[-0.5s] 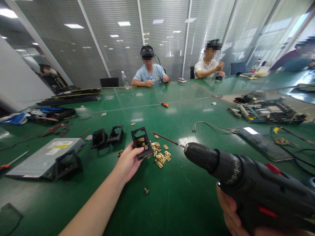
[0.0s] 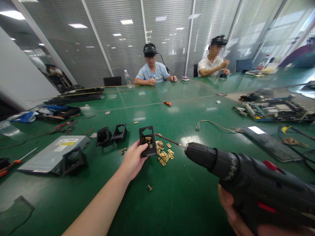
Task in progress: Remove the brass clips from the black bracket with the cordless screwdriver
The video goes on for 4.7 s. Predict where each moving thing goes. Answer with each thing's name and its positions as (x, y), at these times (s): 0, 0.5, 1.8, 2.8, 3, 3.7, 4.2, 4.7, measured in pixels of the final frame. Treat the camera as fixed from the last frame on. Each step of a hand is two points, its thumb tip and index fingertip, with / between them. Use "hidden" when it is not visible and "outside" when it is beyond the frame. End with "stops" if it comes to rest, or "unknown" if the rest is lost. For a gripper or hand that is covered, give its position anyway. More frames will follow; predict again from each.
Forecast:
black cordless screwdriver: hidden (256, 187) (250, 183) (251, 180) (252, 180) (255, 183) (256, 180) (282, 170)
black bracket with brass clips: (148, 142) (149, 142) (144, 141) (148, 147) (149, 149) (143, 140) (150, 134) (184, 195)
left hand: (149, 145)/(149, 139) (152, 147)/(148, 137) (145, 147)/(137, 131) (155, 151)/(148, 141) (157, 154)/(151, 143) (141, 150)/(140, 143) (148, 141)/(148, 136) (193, 202)/(193, 183)

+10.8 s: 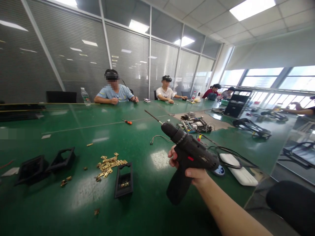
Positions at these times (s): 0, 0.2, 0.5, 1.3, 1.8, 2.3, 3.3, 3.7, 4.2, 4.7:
black cordless screwdriver: (190, 154) (184, 155) (184, 156) (175, 162) (180, 154) (183, 155) (179, 152) (181, 155) (178, 158) (177, 165)
black bracket with brass clips: (124, 181) (124, 181) (124, 181) (124, 181) (123, 183) (121, 184) (119, 176) (119, 177) (113, 170) (110, 169)
right hand: (186, 177)/(177, 152) (181, 178)/(172, 157) (179, 179)/(171, 160) (170, 183)/(164, 158) (177, 174)/(166, 160) (179, 173)/(171, 162) (179, 169)/(165, 156) (177, 171)/(168, 162) (175, 171)/(167, 164) (172, 187)/(163, 172)

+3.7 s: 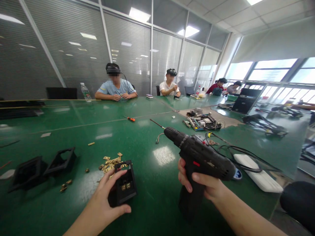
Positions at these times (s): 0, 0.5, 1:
black cordless screwdriver: (198, 159) (194, 162) (194, 171)
black bracket with brass clips: (124, 183) (117, 178) (114, 176)
left hand: (128, 201)/(124, 173) (127, 194)/(120, 165) (124, 189)/(118, 166)
right hand: (195, 180)/(182, 167) (191, 179)/(180, 169) (189, 199)/(176, 179)

